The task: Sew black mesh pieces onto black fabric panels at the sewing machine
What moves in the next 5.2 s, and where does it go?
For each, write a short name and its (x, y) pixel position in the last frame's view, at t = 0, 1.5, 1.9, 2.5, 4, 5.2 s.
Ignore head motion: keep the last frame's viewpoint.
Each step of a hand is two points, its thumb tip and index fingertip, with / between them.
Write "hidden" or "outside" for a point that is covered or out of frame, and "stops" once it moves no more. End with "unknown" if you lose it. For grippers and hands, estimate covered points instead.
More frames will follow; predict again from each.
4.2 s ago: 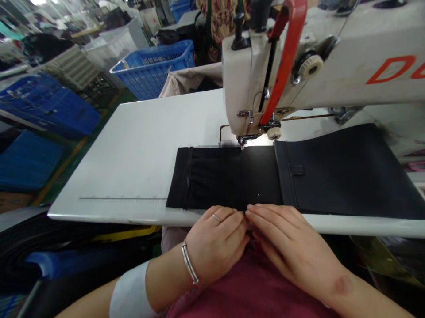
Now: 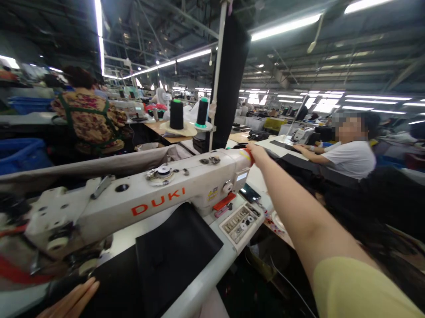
black fabric panel with mesh pocket: hidden (134, 291) (134, 292) (139, 284) (133, 292) (133, 291)

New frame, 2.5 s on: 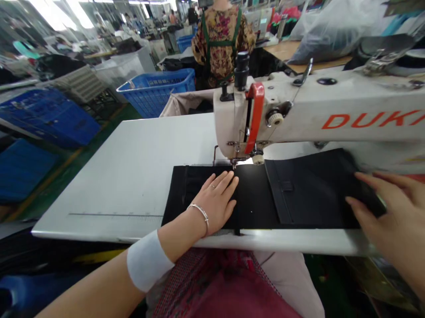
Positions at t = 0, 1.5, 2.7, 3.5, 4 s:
left hand: (236, 204)/(241, 183) (240, 234)/(243, 232) (232, 198)/(239, 183) (232, 192)/(239, 178) (230, 194)/(240, 186)

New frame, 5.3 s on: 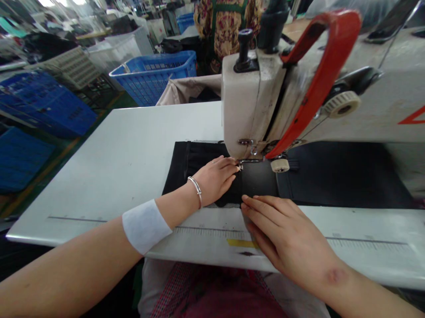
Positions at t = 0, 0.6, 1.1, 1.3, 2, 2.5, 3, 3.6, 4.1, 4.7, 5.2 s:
black fabric panel with mesh pocket: (272, 178) (270, 173) (269, 171) (267, 170) (266, 164) (269, 160) (259, 162) (214, 183) (211, 171) stops
left hand: (235, 176)/(243, 170) (232, 165)/(240, 163) (236, 196)/(247, 190) (237, 196)/(248, 191) (238, 184)/(245, 178) (235, 183)/(244, 176) (215, 157)/(215, 149) (230, 202)/(243, 183) (222, 189)/(240, 175) (239, 225)/(237, 217) (237, 233)/(246, 228)
right hand: (253, 226)/(242, 211) (251, 209)/(242, 195) (257, 204)/(246, 188) (261, 199)/(251, 185) (256, 190)/(249, 174) (255, 190)/(248, 172) (258, 189)/(249, 177) (258, 211)/(242, 203) (249, 210)/(237, 198) (251, 218)/(242, 212) (266, 243)/(256, 236)

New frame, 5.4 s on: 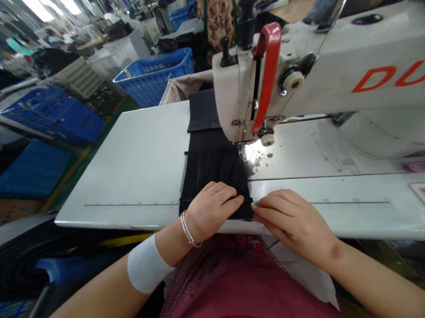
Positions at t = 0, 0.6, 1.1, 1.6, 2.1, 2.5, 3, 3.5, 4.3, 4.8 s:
black fabric panel with mesh pocket: (214, 153) (213, 151) (211, 149) (211, 144) (210, 135) (209, 128) (208, 128) (208, 127) (206, 125) (207, 123)
left hand: (238, 204)/(245, 199) (242, 195)/(247, 186) (240, 192)/(243, 179) (239, 183)/(242, 171) (237, 170)/(240, 161) (236, 160)/(239, 153) (233, 168)/(239, 167) (235, 169)/(240, 168) (234, 162)/(241, 161) (233, 158)/(240, 158)
right hand: (263, 218)/(253, 213) (259, 216)/(243, 201) (260, 215)/(243, 203) (254, 207)/(242, 192) (250, 196)/(242, 180) (248, 186)/(240, 170) (250, 172)/(245, 168) (253, 168)/(245, 165) (251, 168)/(246, 158) (251, 168)/(245, 156)

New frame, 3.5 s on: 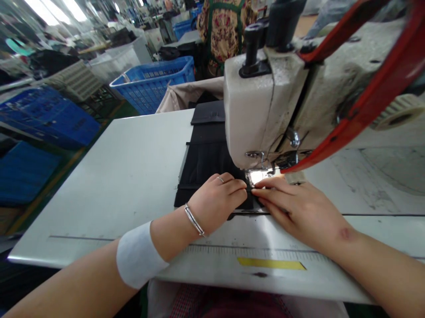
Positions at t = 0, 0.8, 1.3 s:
left hand: (242, 198)/(247, 195) (240, 189)/(248, 187) (238, 183)/(247, 183)
right hand: (264, 199)/(254, 193) (261, 196)/(254, 182) (261, 196)/(253, 180)

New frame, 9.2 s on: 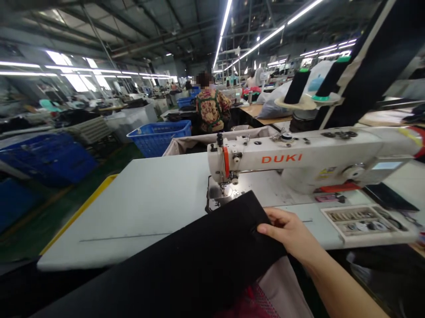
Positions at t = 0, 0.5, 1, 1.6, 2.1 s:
black fabric panel with mesh pocket: (169, 274) (138, 250) (205, 254) (203, 250) (200, 245)
right hand: (259, 229)/(253, 216) (286, 220)/(273, 215) (277, 216)/(252, 211) (240, 241)/(220, 235) (231, 238)/(213, 227)

